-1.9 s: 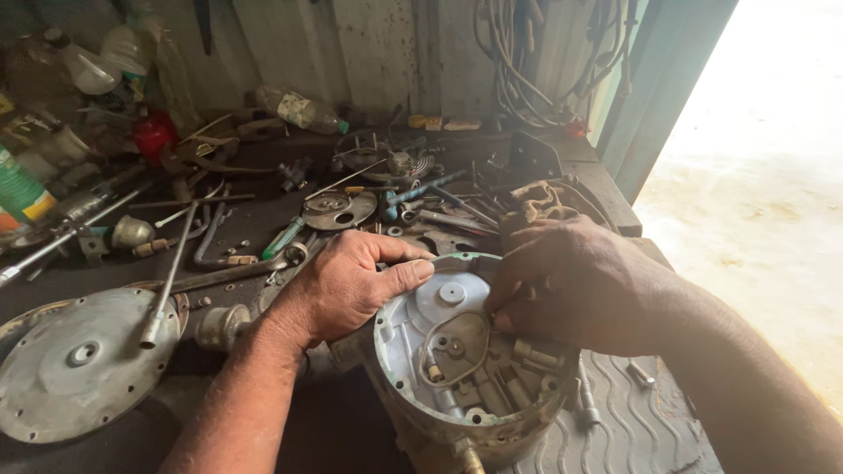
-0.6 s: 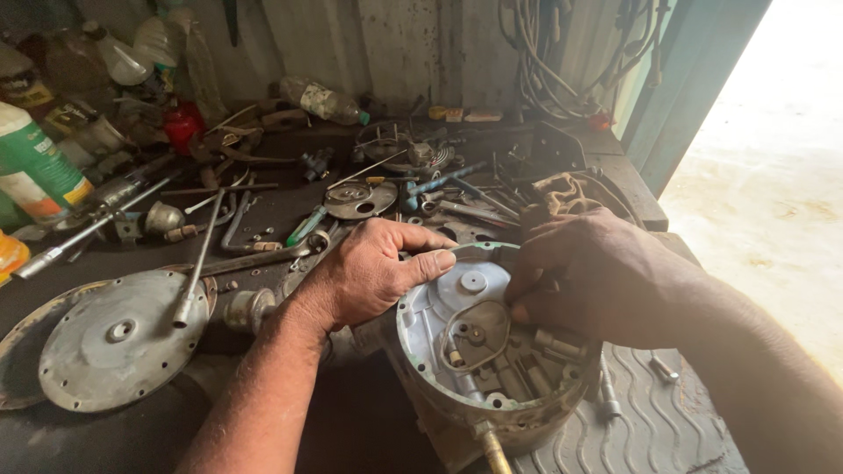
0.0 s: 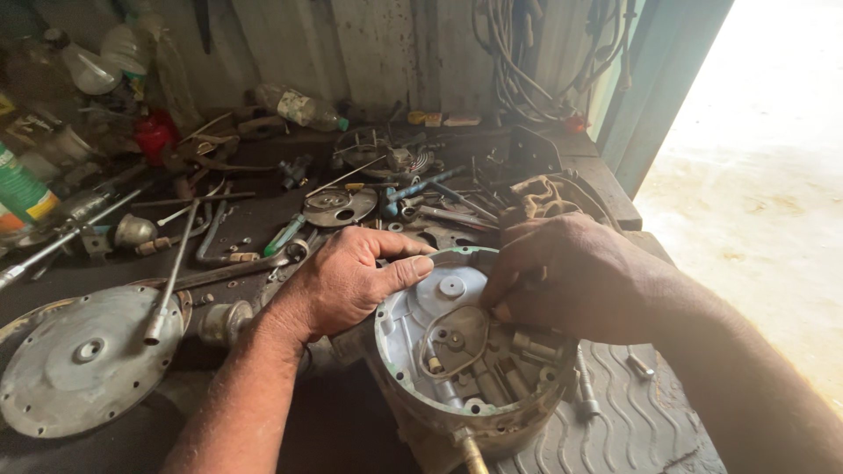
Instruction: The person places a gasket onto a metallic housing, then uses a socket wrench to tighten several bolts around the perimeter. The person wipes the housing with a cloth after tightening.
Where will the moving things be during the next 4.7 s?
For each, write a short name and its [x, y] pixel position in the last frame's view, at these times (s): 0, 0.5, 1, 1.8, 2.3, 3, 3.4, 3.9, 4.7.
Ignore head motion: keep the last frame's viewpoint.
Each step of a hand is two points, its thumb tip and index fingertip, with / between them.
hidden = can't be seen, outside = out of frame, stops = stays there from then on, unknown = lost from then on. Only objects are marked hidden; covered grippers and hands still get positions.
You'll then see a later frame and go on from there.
right hand: [496, 315]/[487, 297] [497, 317]/[487, 294] [488, 316]/[474, 285] [488, 318]/[473, 305] [492, 318]/[486, 292] [499, 312]/[496, 287] [500, 315]/[496, 285] [501, 313]/[491, 291] [494, 312]/[489, 286]

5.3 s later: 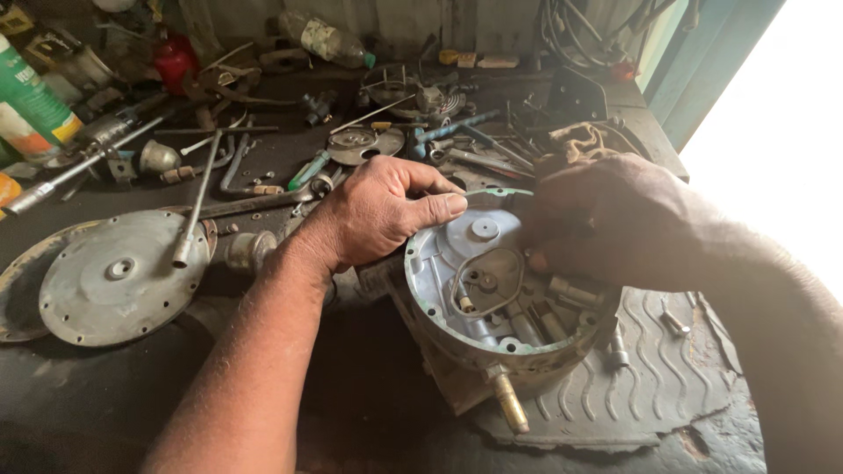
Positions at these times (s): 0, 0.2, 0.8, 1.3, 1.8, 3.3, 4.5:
left hand: [461, 206]/[461, 208] [462, 205]/[463, 209] [458, 203]/[459, 198] [455, 199]/[454, 210] [449, 209]/[449, 210] [429, 210]/[408, 225] [433, 206]/[428, 210]
right hand: [538, 263]/[529, 240] [538, 263]/[533, 246] [585, 222]/[575, 193] [679, 324]/[666, 297] [674, 272]/[651, 253] [464, 270]/[464, 249] [480, 263]/[482, 243]

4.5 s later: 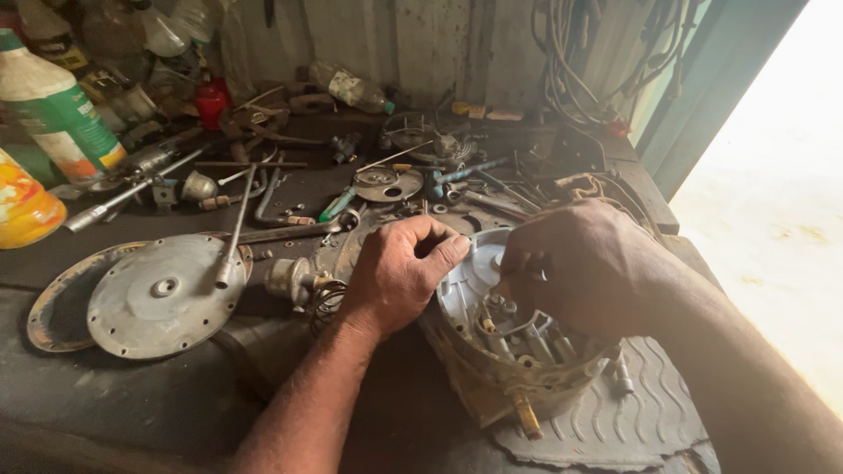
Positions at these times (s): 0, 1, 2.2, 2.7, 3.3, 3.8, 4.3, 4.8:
left hand: [463, 242]/[455, 245] [460, 241]/[445, 252] stops
right hand: [504, 292]/[504, 275] [491, 303]/[514, 301] [501, 292]/[505, 289] [506, 303]/[497, 288] [505, 306]/[504, 293] [505, 303]/[488, 294] [491, 307]/[496, 294] [491, 304]/[511, 301]

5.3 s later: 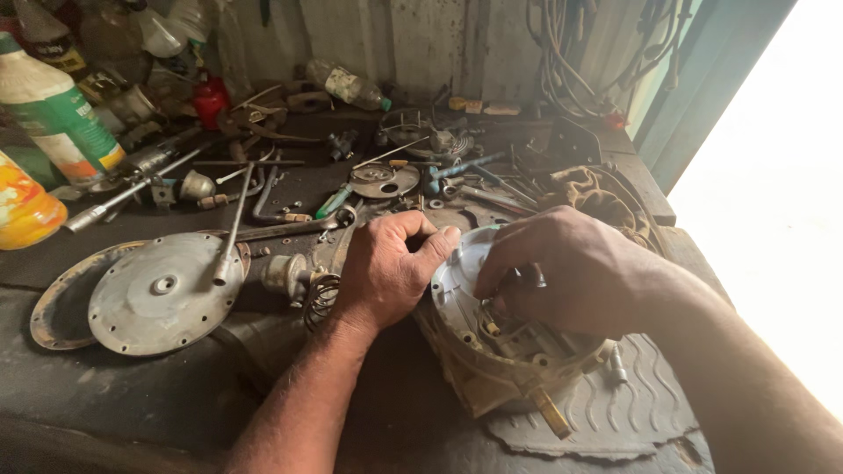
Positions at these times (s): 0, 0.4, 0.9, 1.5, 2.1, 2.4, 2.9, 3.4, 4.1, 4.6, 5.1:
left hand: [458, 235]/[441, 252] [459, 234]/[439, 250] [458, 235]/[439, 252] [461, 235]/[442, 252] [460, 233]/[442, 253] [460, 233]/[443, 251] [459, 233]/[441, 252] [459, 234]/[438, 254] [459, 232]/[442, 254] [460, 231]/[441, 252] [468, 176]/[463, 198]
right hand: [506, 298]/[477, 290] [488, 306]/[502, 274] [494, 310]/[493, 280] [493, 310]/[498, 284] [504, 301]/[486, 290] [498, 309]/[496, 284] [489, 309]/[502, 283] [498, 302]/[491, 284] [497, 305]/[505, 277] [496, 307]/[504, 285] [490, 308]/[501, 278]

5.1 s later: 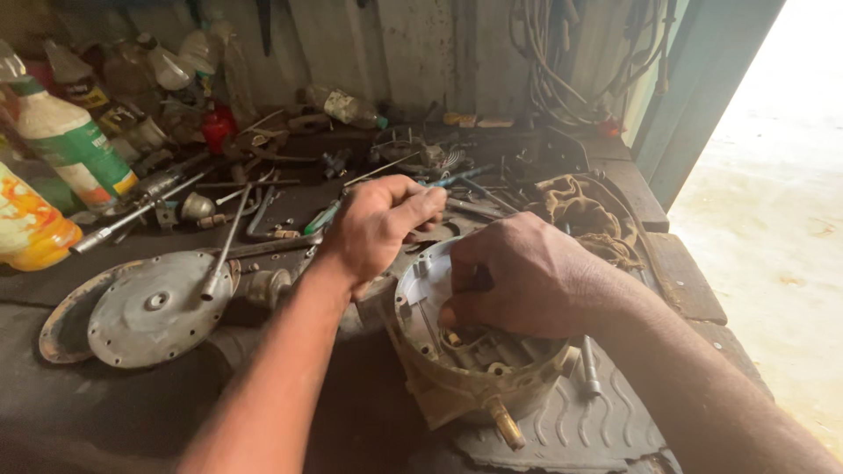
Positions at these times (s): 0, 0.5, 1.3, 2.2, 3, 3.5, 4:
long steel socket wrench: hidden hidden hidden hidden [563, 113] [550, 123] [464, 162]
dirty brown cloth: [582, 215] [582, 215] [575, 201] [589, 185] hidden hidden [546, 205]
right hand: [454, 321]/[468, 292] [468, 318]/[492, 301] [567, 256]/[574, 243] [563, 231]/[560, 227] [557, 135]/[535, 108] [543, 146]/[529, 130] [454, 209]/[440, 198]

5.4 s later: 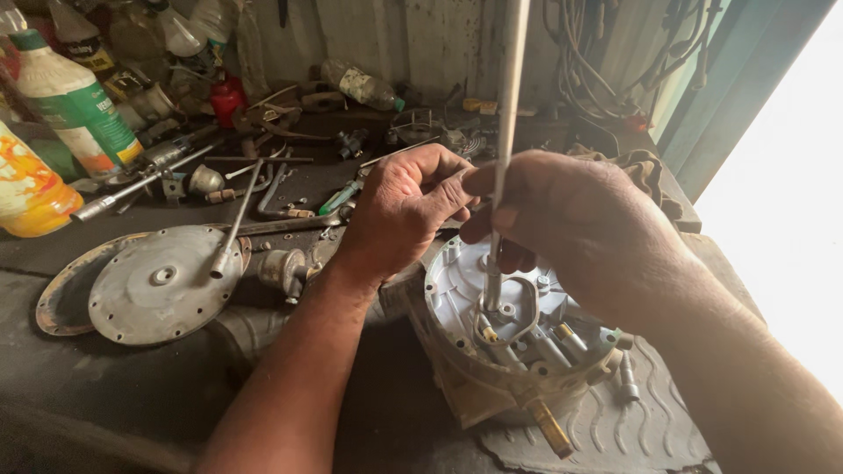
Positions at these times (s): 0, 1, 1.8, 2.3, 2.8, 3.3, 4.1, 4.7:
long steel socket wrench: [506, 147] [496, 157] [500, 157] [488, 160] [480, 161] [474, 162] [492, 159] [494, 140]
left hand: [478, 177]/[479, 187] [504, 191]/[523, 165] [503, 190]/[524, 167] [504, 185]/[525, 162] [498, 183]/[521, 162] [498, 178]/[524, 162] [498, 184]/[523, 169] [489, 179]/[511, 143]
right hand: [501, 213]/[474, 197] [488, 288]/[479, 261] [482, 288]/[465, 274] [473, 293]/[465, 270] [471, 296]/[463, 264] [472, 289]/[457, 253] [486, 292]/[490, 270] [476, 265]/[485, 245]

